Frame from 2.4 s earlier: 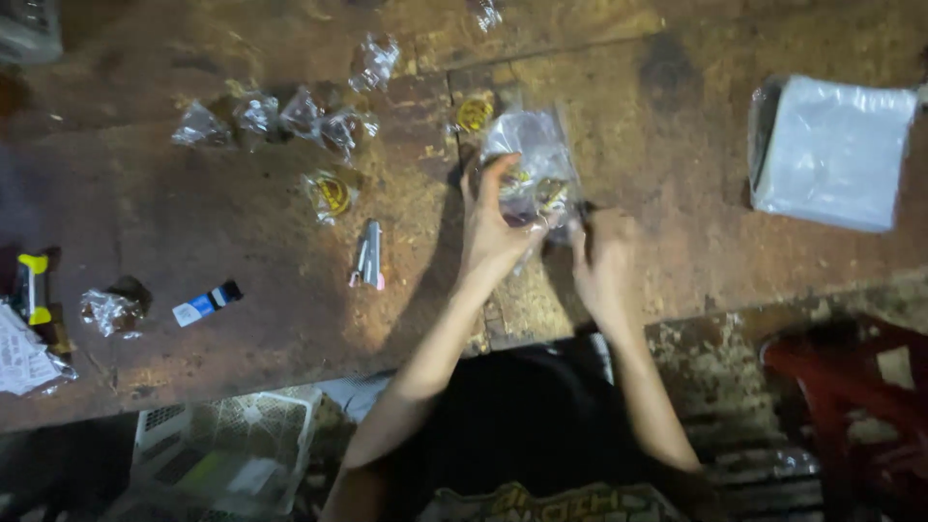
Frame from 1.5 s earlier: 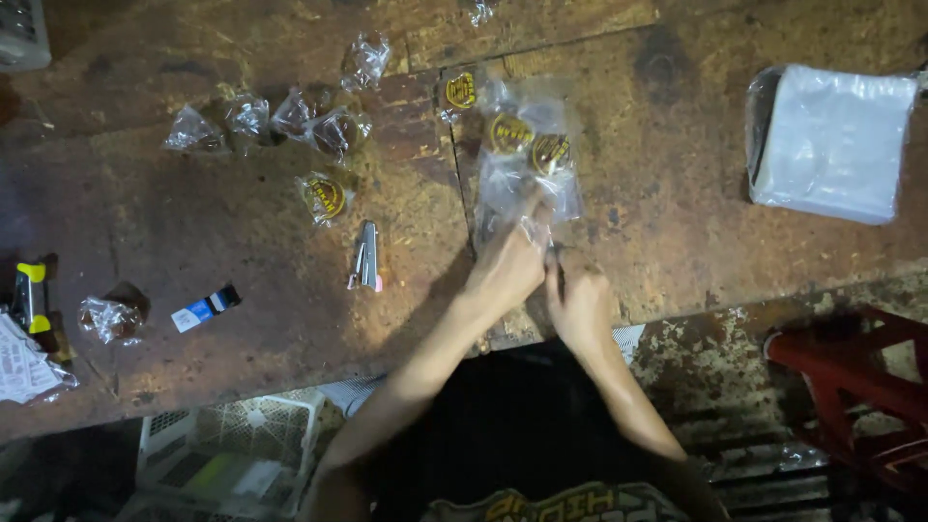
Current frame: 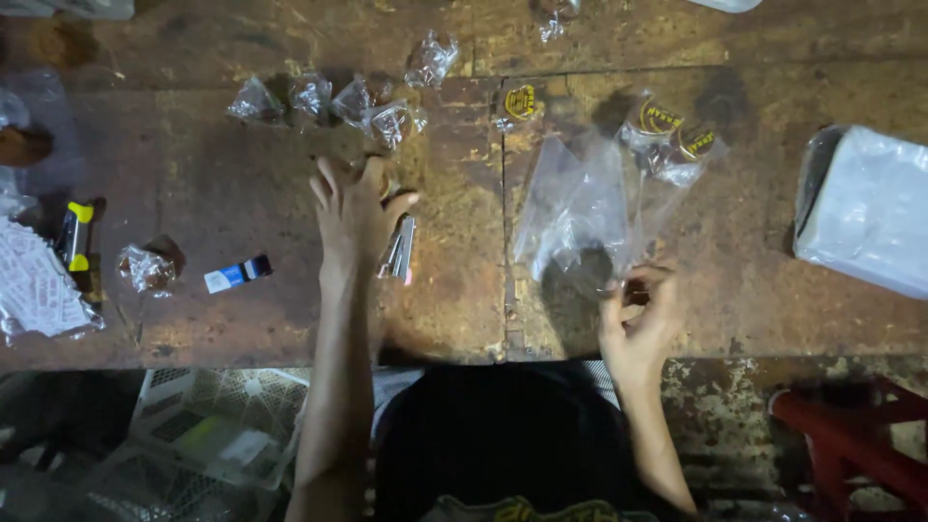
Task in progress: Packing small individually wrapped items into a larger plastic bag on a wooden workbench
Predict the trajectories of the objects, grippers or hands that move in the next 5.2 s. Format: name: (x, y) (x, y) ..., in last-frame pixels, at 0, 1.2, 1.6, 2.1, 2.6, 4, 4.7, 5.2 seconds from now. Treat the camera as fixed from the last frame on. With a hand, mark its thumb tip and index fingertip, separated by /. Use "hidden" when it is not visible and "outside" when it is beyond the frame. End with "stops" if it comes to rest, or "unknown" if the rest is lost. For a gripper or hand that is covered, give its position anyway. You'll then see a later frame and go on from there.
clear plastic packing bag: (655, 196) (646, 188) (635, 193) (638, 190) (652, 194) (614, 198) (595, 205) (588, 198)
wrapped brown item with yellow label: hidden (370, 116) (351, 160) (329, 180) stops
wrapped brown item with yellow label: (394, 123) (394, 123) (394, 123) (394, 123) (394, 123) hidden (628, 203) (603, 216)
wrapped brown item with yellow label: (655, 122) (655, 122) (655, 122) (655, 122) (655, 122) (655, 122) (634, 151) (629, 145)
left hand: (419, 198)/(388, 169) (372, 137)/(368, 106) (335, 162)/(334, 140) (324, 122)/(327, 97) (352, 113)/(361, 95) (625, 196)/(604, 175) (624, 197)/(603, 184) (613, 237)/(593, 205)
right hand: (615, 280)/(629, 275) (612, 280)/(625, 265) (616, 276)/(629, 259) (616, 279)/(625, 266) (620, 278)/(617, 271) (541, 280)/(550, 289) (644, 177)/(652, 133) (625, 174)/(648, 125)

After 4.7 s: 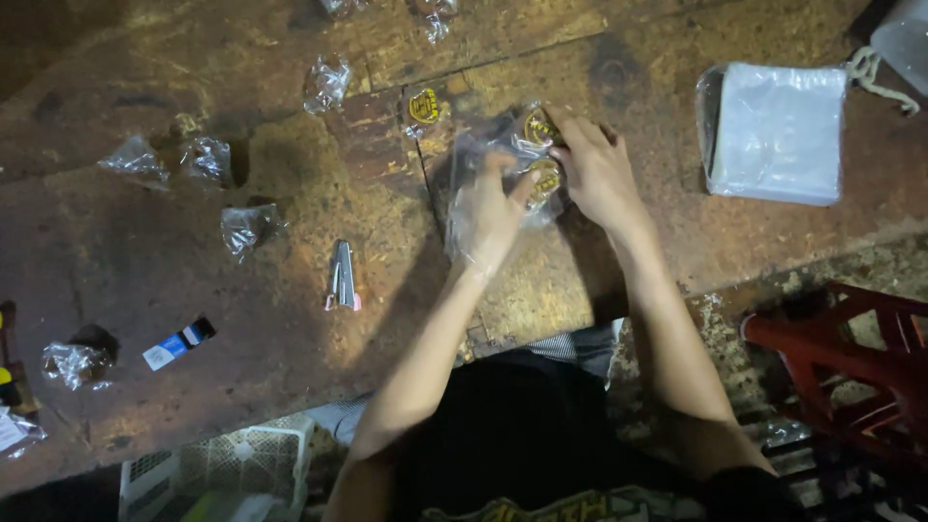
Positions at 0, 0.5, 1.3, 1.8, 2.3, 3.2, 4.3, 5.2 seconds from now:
clear plastic packing bag: (515, 188) (507, 183) (524, 185) (524, 174) (527, 184) (542, 179) (546, 175) (528, 170)
wrapped brown item with yellow label: (541, 180) (523, 197) hidden hidden hidden (554, 161) (554, 161) hidden
wrapped brown item with yellow label: (342, 4) (342, 4) (342, 4) outside (356, 67) stops
wrapped brown item with yellow label: (436, 13) (436, 13) (436, 13) (436, 13) (452, 6) (508, 286) (552, 196) hidden
wrapped brown item with yellow label: (538, 129) (530, 125) hidden hidden hidden (543, 106) stops
left hand: (538, 175)/(518, 166) (541, 215)/(514, 189) (458, 128)/(485, 95) (371, 15)/outside outside/(443, 2) (512, 304)/(515, 258) (562, 203)/(537, 205) (393, 101)/(369, 63)
right hand: (553, 151)/(549, 109) (533, 153)/(542, 103) (508, 152)/(518, 94) (507, 151)/(515, 96) (509, 152)/(516, 97) (529, 263)/(532, 258) (519, 285)/(529, 295) (504, 156)/(513, 82)

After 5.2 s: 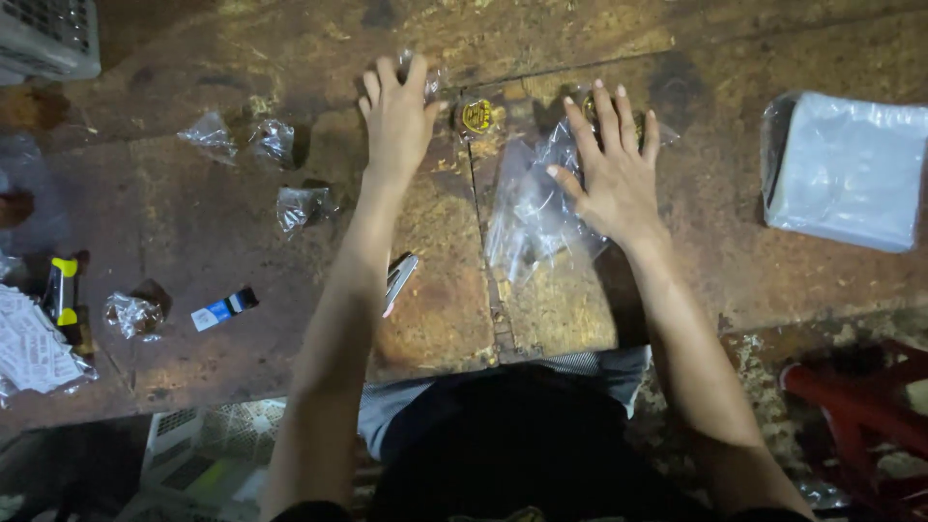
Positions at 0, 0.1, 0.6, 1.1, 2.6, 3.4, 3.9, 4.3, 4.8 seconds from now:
clear plastic packing bag: (573, 186) (572, 184) (570, 179) (572, 181) (588, 166) (569, 171) (562, 172) (566, 169) (572, 172)
wrapped brown item with yellow label: (597, 124) (597, 124) (597, 124) (597, 124) (597, 124) (597, 124) (597, 124) (597, 124) (570, 101)
left hand: (447, 108)/(428, 70) (444, 119)/(424, 78) (263, 134)/(268, 125) (301, 152)/(279, 141) (537, 230)/(529, 241) (518, 255)/(517, 264) (519, 250)/(514, 262) (522, 248)/(516, 261) (507, 233)/(500, 239)
right hand: (551, 169)/(567, 98) (551, 168)/(567, 98) (548, 169)/(566, 101) (547, 172)/(565, 104) (554, 216)/(526, 184) (545, 196)/(537, 186) (531, 196)/(518, 174) (548, 193)/(522, 160) (591, 262)/(625, 196)

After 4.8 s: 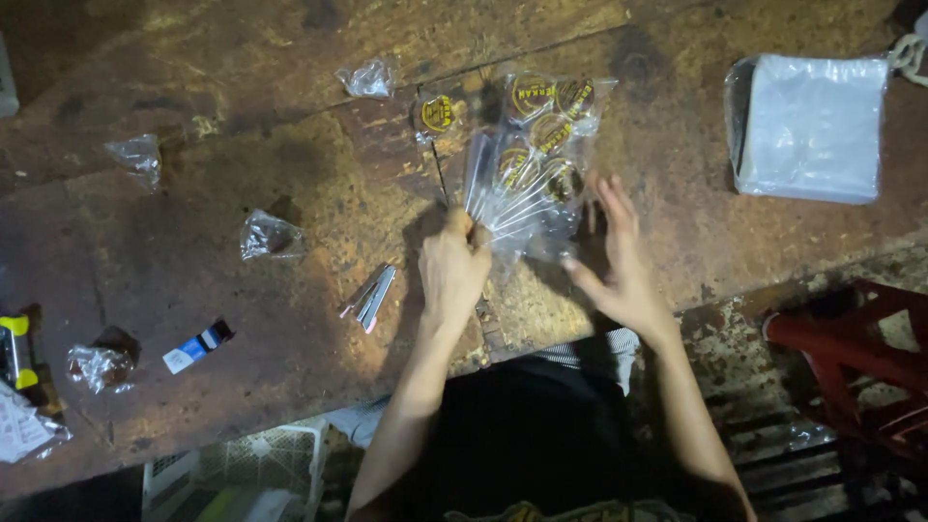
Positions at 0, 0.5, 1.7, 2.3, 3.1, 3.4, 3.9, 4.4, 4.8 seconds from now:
clear plastic packing bag: (542, 162) (543, 175) (489, 123) (520, 213) (516, 224) (533, 201) (534, 205) (546, 199) (543, 222)
wrapped brown item with yellow label: (531, 97) (545, 115) hidden hidden hidden hidden hidden hidden hidden
left hand: (483, 233)/(477, 240) (494, 261)/(474, 197) (423, 123)/(431, 141) (475, 186)/(485, 187) (517, 243)/(514, 218) (510, 194)/(505, 203) (532, 196)/(530, 195) (560, 191)/(537, 179) (535, 213)/(550, 198)
right hand: (572, 253)/(599, 184) (573, 198)/(546, 179) (507, 174)/(519, 147) (536, 212)/(556, 176) (511, 186)/(526, 189) (577, 234)/(653, 221) (527, 214)/(531, 205) (555, 204)/(559, 223) (558, 202)/(561, 219)

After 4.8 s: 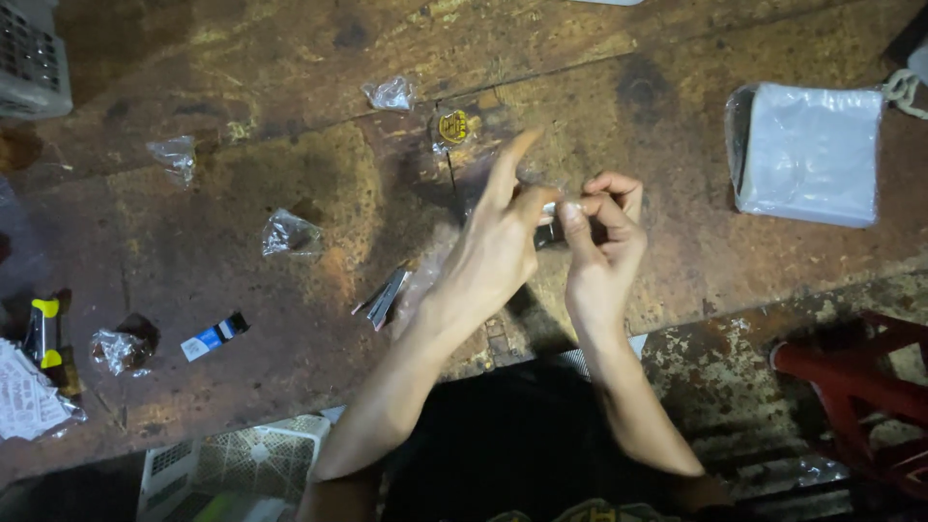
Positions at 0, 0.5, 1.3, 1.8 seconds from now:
clear plastic packing bag: (551, 220) (549, 215) (528, 222) (517, 209)
left hand: (543, 212)/(558, 199) (548, 201)/(546, 194) (499, 203)/(495, 199) (413, 310)/(377, 288)
right hand: (565, 202)/(568, 218) (561, 200)/(565, 222) (530, 221)/(543, 215) (537, 208)/(544, 210)

